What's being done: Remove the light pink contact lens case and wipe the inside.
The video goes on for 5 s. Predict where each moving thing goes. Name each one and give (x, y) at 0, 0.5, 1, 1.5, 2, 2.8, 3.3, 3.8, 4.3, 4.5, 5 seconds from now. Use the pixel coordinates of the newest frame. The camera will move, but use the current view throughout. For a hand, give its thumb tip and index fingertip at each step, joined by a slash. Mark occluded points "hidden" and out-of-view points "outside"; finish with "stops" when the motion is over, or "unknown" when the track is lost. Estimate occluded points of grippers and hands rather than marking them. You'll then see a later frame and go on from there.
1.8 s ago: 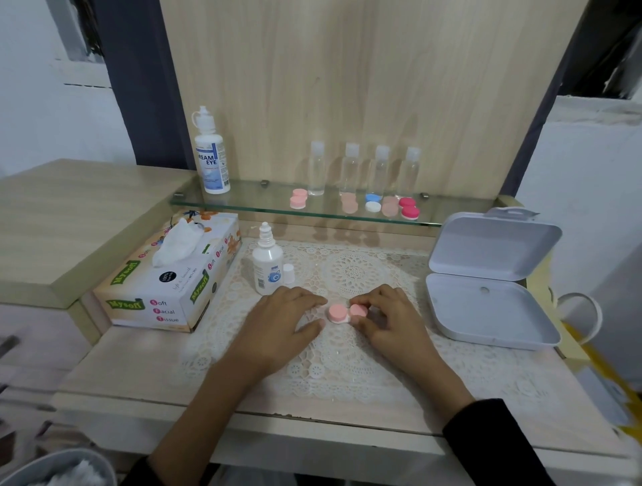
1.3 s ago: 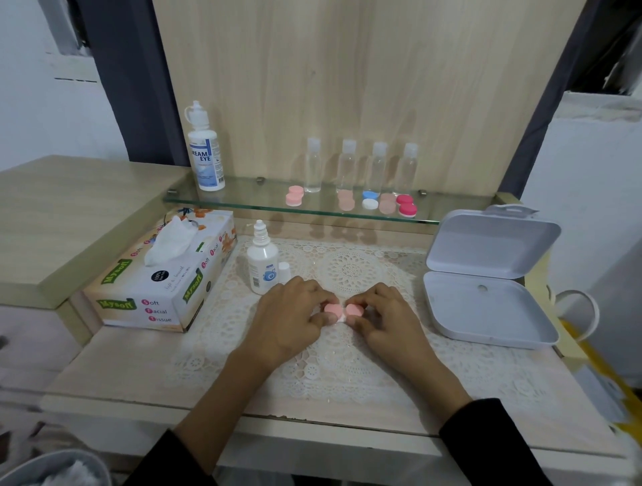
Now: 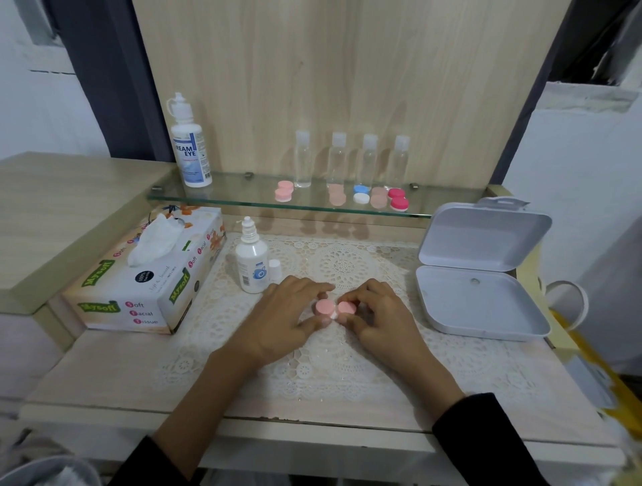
white contact lens case base: (335, 313) (335, 312) (335, 311) (334, 311) (335, 311) (335, 311) (336, 311) (336, 310) (338, 305) (340, 301) (386, 275)
light pink lens case cap: (325, 306) (308, 292) hidden hidden hidden hidden hidden hidden (316, 290) stops
light pink lens case cap: (346, 308) (346, 308) (346, 307) (345, 307) (346, 308) (346, 305) (356, 294) stops
left hand: (335, 316)/(337, 286) (310, 298)/(313, 278) (333, 311)/(332, 294) (332, 311)/(328, 300) (330, 312)/(328, 301) (330, 314)/(328, 298) (329, 314)/(328, 298) (328, 314)/(327, 298) (330, 311)/(320, 273) stops
right hand: (336, 310)/(336, 298) (336, 312)/(336, 300) (336, 311)/(336, 299) (329, 316)/(342, 306) (344, 313)/(333, 306) (333, 312)/(345, 304) (357, 295)/(351, 283) (343, 313)/(339, 295) (335, 312)/(346, 303) (336, 307)/(347, 302) (387, 284)/(398, 275)

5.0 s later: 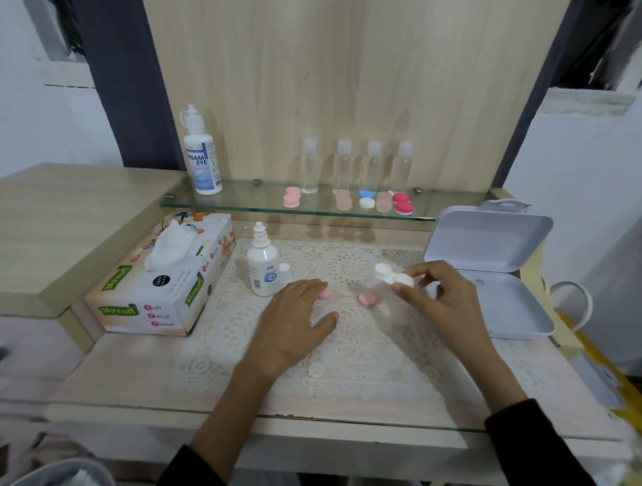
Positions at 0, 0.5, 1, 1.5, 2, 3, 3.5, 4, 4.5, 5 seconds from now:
white contact lens case base: (393, 277) (469, 283) (465, 284) (392, 286) (350, 317) stops
white tissue: (171, 246) (171, 246) (171, 246) (171, 246) (171, 246) (171, 246) (177, 240) (180, 236) (168, 213) (190, 216)
left hand: (338, 313)/(328, 280) (337, 312)/(328, 280) (336, 311)/(328, 281) (337, 310)/(328, 280) (324, 304)/(328, 279) (176, 239)/(189, 224) (176, 250)/(174, 230) (164, 229)/(167, 228) (120, 176)/(127, 179) (142, 166)/(161, 156)
right hand: (395, 286)/(404, 277) (471, 299)/(477, 280) (473, 301)/(475, 281) (398, 290)/(403, 282) (354, 321)/(358, 308) (380, 314)/(370, 299) (380, 317)/(376, 301) (377, 317)/(372, 293) (378, 313)/(373, 292) (380, 320)/(374, 305)

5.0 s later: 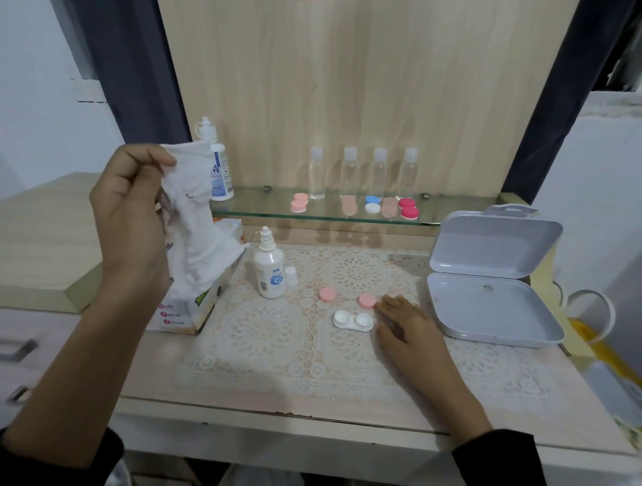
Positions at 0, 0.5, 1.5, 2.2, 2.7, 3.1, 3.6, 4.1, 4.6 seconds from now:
white contact lens case base: (353, 321) (353, 321) (353, 321) (353, 321) (350, 320) (340, 316) (338, 320) (348, 316) (335, 314)
white tissue: (198, 220) (274, 242) (335, 298) (348, 292) (360, 293) (335, 310) (336, 316) (351, 291) (335, 301)
left hand: (155, 174)/(171, 165) (280, 245)/(275, 199) (333, 271)/(336, 275) (334, 279)/(336, 269) (348, 324)/(346, 310) (342, 324)/(341, 312) (337, 323)/(338, 309) (344, 325)/(339, 307) (329, 323)/(339, 301)
right hand: (383, 324)/(378, 309) (380, 323)/(372, 304) (334, 296)/(339, 275) (352, 288)/(352, 278) (363, 291)/(362, 280) (343, 316)/(336, 311) (343, 315)/(337, 311) (366, 285)/(356, 287) (330, 307)/(325, 310)

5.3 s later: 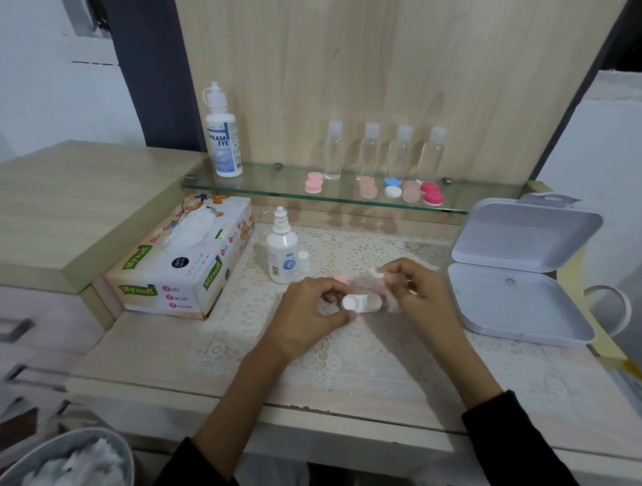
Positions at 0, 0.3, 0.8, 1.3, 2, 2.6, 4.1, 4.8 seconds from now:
white contact lens case base: (362, 303) (361, 305) (359, 305) (360, 307) (354, 304) (362, 306) (352, 292) (356, 293)
white tissue: (375, 276) (377, 299) (372, 298) (366, 298) (364, 301) (385, 286) (373, 295) (391, 295)
left hand: (356, 313)/(356, 292) (355, 312)/(357, 292) (354, 313)/(356, 295) (355, 314)/(357, 295) (356, 311)/(354, 297) (355, 315)/(355, 296) (345, 302)/(344, 282) (345, 304)/(344, 286)
right hand: (387, 276)/(377, 276) (379, 303)/(372, 303) (374, 308)/(369, 311) (368, 292)/(359, 292) (359, 311)/(364, 297) (382, 294)/(395, 282) (365, 295)/(364, 289) (366, 296)/(374, 293)

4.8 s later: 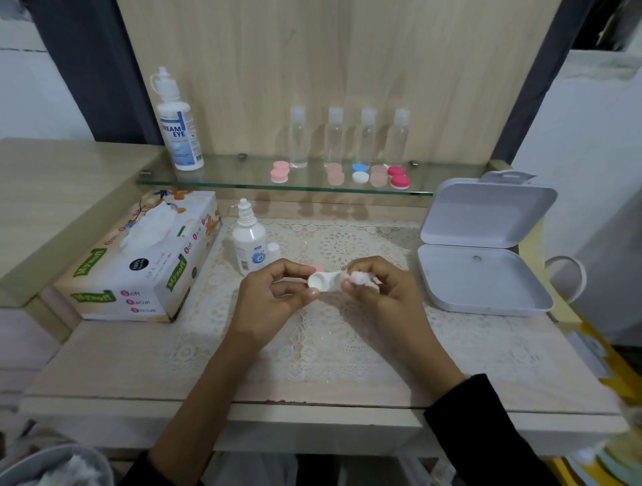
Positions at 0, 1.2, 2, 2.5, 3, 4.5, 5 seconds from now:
white contact lens case base: (327, 282) (328, 278) (310, 290) (321, 287) (318, 282) (325, 284) (320, 278)
white tissue: (362, 281) (374, 271) (316, 290) (332, 281) (332, 283) (362, 276) (342, 289)
left hand: (318, 294)/(315, 276) (327, 297)/(321, 267) (320, 306)/(323, 279) (325, 304)/(321, 273) (323, 300)/(317, 269) stops
right hand: (338, 284)/(346, 280) (351, 271)/(351, 264) (313, 287)/(305, 285) (341, 281)/(331, 275) (328, 284)/(325, 280) (347, 275)/(347, 269) (326, 287)/(324, 281)

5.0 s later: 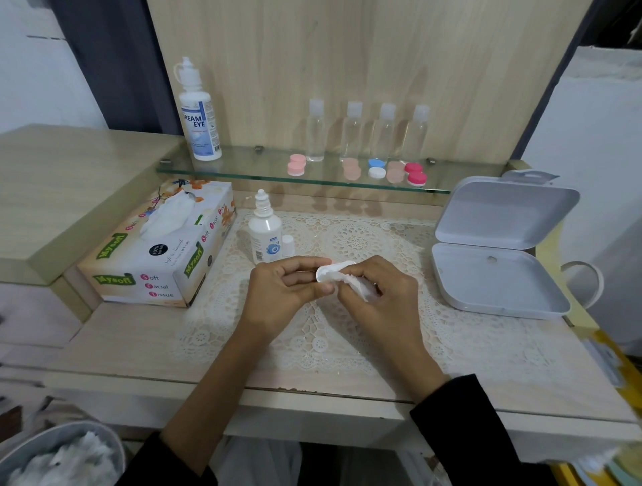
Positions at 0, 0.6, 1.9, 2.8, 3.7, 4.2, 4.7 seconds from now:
white contact lens case base: (334, 272) (338, 268) (342, 277) (329, 283) (342, 290) (342, 292) hidden
white tissue: (355, 283) (380, 260) (376, 277) (346, 283) (380, 268) (363, 267) (294, 283)
left hand: (335, 290)/(330, 261) (321, 261)/(326, 262) (342, 296)/(341, 265) (338, 292)/(338, 273) (344, 294)/(339, 272) (324, 280)/(332, 264) (240, 261)/(254, 250)
right hand: (339, 280)/(338, 274) (367, 255)/(369, 251) (353, 283)/(360, 276) (332, 280)/(332, 281) (357, 261)/(373, 259) (359, 263)/(357, 257) (287, 282)/(284, 278)

